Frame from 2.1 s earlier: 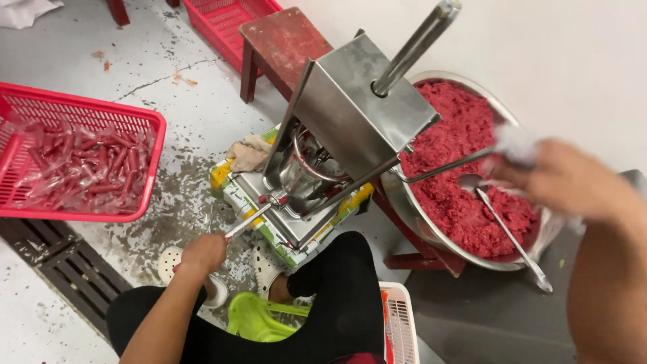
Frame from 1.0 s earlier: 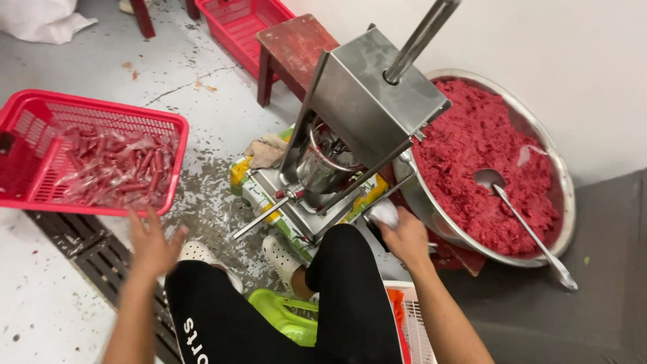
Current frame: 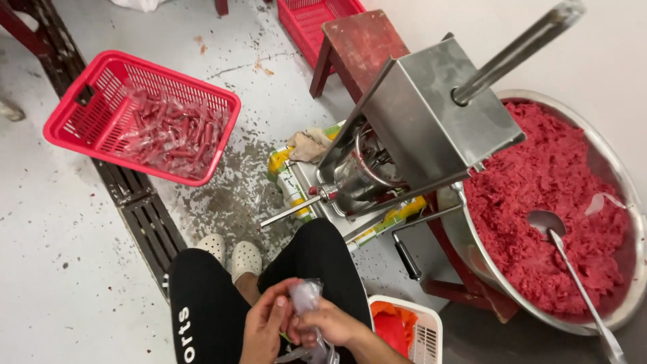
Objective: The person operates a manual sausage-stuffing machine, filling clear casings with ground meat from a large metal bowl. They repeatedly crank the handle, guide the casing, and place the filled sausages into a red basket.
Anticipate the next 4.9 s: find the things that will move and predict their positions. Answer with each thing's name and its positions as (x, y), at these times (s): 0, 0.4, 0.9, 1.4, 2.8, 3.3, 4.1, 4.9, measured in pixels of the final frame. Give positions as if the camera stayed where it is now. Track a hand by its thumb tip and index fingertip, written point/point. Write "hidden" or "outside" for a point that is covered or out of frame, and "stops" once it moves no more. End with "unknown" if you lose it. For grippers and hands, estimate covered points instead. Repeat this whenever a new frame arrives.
metal crank with black grip: (396, 232) (396, 232) (396, 232) (396, 232) (397, 230) (397, 229) (471, 256) (405, 242)
bunch of clear plastic casings: (306, 308) (288, 278) (287, 298) (283, 283) (425, 289) (398, 267) (491, 314) (397, 261)
left hand: (285, 298)/(298, 289) (272, 282)/(272, 277) (270, 285)/(283, 268) (253, 268)/(271, 258) (283, 222)/(278, 220) (263, 224)/(264, 226) (279, 216)/(280, 218) (283, 215)/(284, 221)
right hand: (294, 325)/(294, 328) (276, 290)/(275, 303) (271, 302)/(270, 309) (272, 285)/(263, 282) (416, 276)/(404, 282) (389, 259)/(396, 267) (472, 309)/(492, 294) (387, 261)/(400, 281)

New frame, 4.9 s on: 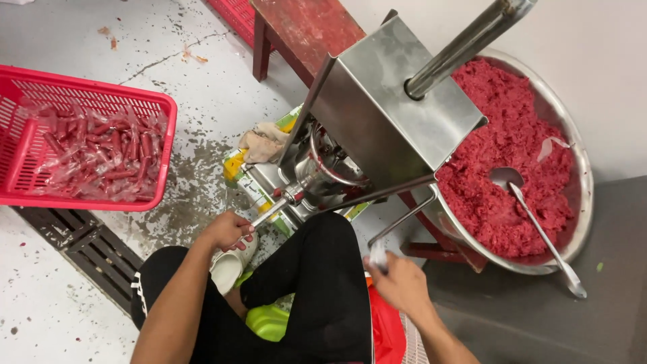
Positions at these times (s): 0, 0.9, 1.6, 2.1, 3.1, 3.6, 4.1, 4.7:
metal crank with black grip: (382, 235) (383, 218) (466, 241) (371, 237) (366, 241) stops
bunch of clear plastic casings: (378, 257) (378, 237) (509, 276) (384, 271) (318, 302) (347, 315) (355, 317) (410, 282)
clear sausage casing: (244, 234) (221, 256) (225, 244) hidden hidden hidden hidden hidden
clear sausage casing: hidden hidden hidden hidden (296, 281) (212, 246) (220, 253) (219, 264)
left hand: (252, 230)/(254, 234) (233, 245)/(236, 252) (232, 246)/(226, 255) (224, 204)/(203, 182) (297, 289)/(313, 282) (214, 242)/(209, 235) (229, 248)/(224, 241) (231, 251)/(224, 243)
right hand: (368, 260)/(384, 276) (367, 244)/(383, 255) (500, 288)/(488, 277) (379, 263)/(379, 260) (299, 308)/(299, 313) (329, 311)/(323, 320) (343, 310)/(337, 317) (398, 272)/(389, 272)

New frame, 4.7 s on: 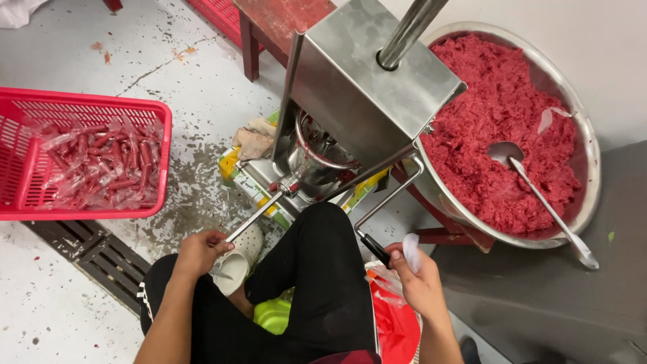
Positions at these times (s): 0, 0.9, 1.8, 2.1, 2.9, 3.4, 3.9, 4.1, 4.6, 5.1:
metal crank with black grip: (361, 223) (360, 222) (358, 222) (359, 222) (359, 222) (478, 219) (377, 204) (382, 248) (422, 238) (433, 231)
bunch of clear plastic casings: (408, 259) (403, 259) (397, 261) (397, 261) (390, 255) (514, 288) (376, 232) (397, 301) (458, 289) (478, 281)
clear sausage casing: (221, 257) (216, 244) (219, 247) (220, 245) (234, 241) (256, 215) (253, 212) (248, 224) (226, 243) (221, 251)
left hand: (232, 244)/(226, 236) (219, 245)/(215, 239) (223, 247)/(218, 232) (224, 246)/(219, 235) (241, 222)/(247, 232) (255, 222)/(253, 228) (255, 222)/(253, 225) (255, 217)/(255, 227) (243, 231)/(245, 234) (237, 239)/(237, 243)
right hand: (395, 250)/(386, 251) (389, 252)/(382, 254) (383, 252)/(378, 254) (381, 252)/(376, 254) (373, 251)/(379, 247) (524, 286)/(515, 244) (388, 250)/(395, 237) (391, 308)/(402, 301) (469, 306)/(472, 288) (463, 300)/(481, 297)

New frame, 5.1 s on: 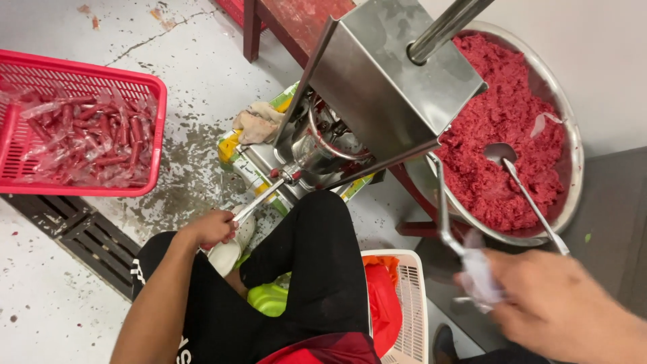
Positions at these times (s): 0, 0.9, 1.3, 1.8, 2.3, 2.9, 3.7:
metal crank with black grip: (445, 227) (437, 144) stops
bunch of clear plastic casings: (479, 276) (359, 259) (323, 270) (318, 268) (432, 232) (418, 244) (407, 247)
clear sausage casing: hidden hidden hidden (292, 268) (212, 221) (222, 231) (213, 230)
left hand: (234, 226)/(233, 230) (237, 194)/(229, 173) (311, 252)/(326, 239) (283, 256)/(296, 242) (209, 222)/(207, 215) (229, 231)/(225, 222) (210, 230)/(201, 223)
right hand: (465, 294)/(481, 291) (354, 242)/(343, 238) (309, 270)/(306, 270) (307, 258)/(298, 274) (416, 219)/(401, 224) (402, 236)/(391, 242) (391, 237)/(382, 243)

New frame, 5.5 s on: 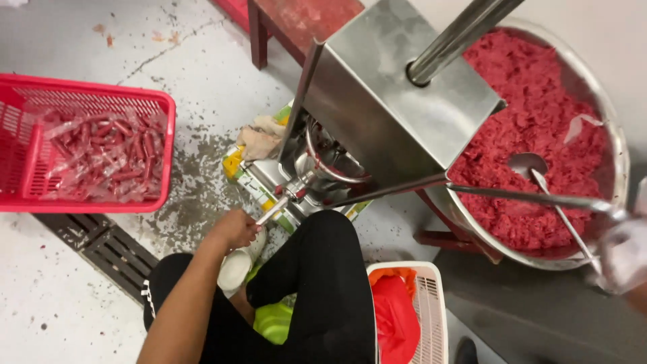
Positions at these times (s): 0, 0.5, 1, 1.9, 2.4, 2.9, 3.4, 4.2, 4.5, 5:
metal crank with black grip: (576, 202) (496, 226) (397, 256) (399, 201) (399, 201) (399, 201) (399, 201) (549, 192) (507, 138) (464, 151)
bunch of clear plastic casings: (624, 253) (517, 269) (397, 286) (336, 300) (374, 299) (363, 306) (422, 282) (637, 250) (550, 146) (487, 163)
clear sausage casing: (256, 226) (224, 253) (240, 241) hidden hidden hidden hidden hidden hidden hidden
clear sausage casing: hidden hidden hidden hidden (221, 252) (221, 249) (245, 239) (268, 214) (258, 228) (237, 246)
left hand: (259, 232)/(254, 239) (245, 241)/(246, 245) (245, 246)/(235, 255) (319, 280)/(335, 268) (214, 251)/(213, 241) (209, 250)/(214, 240) (252, 235)/(243, 250) (270, 220)/(265, 227) (264, 224)/(263, 236) (248, 238)/(251, 242)

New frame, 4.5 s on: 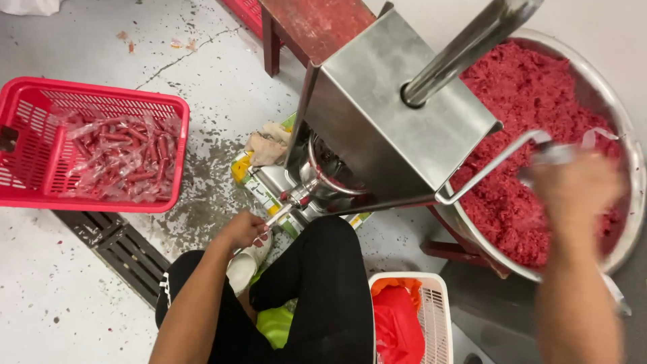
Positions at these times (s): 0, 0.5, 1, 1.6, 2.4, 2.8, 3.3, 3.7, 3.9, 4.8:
metal crank with black grip: (511, 150) (467, 162) (370, 266) (391, 215) (391, 215) (391, 215) (391, 215) (391, 215) (391, 215) (537, 223)
bunch of clear plastic casings: (554, 159) (489, 174) (372, 307) (347, 323) (315, 326) (325, 323) (446, 286) (450, 288) (449, 283) (624, 284)
clear sausage casing: (261, 232) (240, 249) hidden hidden hidden hidden hidden hidden hidden hidden
clear sausage casing: hidden hidden hidden hidden (294, 296) (282, 312) (220, 252) (221, 250) (229, 257) (268, 224)
left hand: (267, 229)/(265, 240) (251, 241)/(254, 246) (166, 221)/(156, 204) (333, 327)/(334, 280) (287, 299)/(307, 291) (268, 291)/(283, 283) (218, 252)/(216, 241) (220, 253)/(218, 241) (235, 259)/(235, 247) (268, 229)/(262, 234)
right hand: (534, 151)/(552, 177) (481, 188)/(496, 188) (361, 304)/(385, 316) (324, 325)/(316, 317) (301, 314)/(295, 326) (316, 306)/(307, 310) (432, 267)/(415, 264) (437, 271)/(420, 267) (435, 266)/(420, 263) (587, 279)/(588, 269)

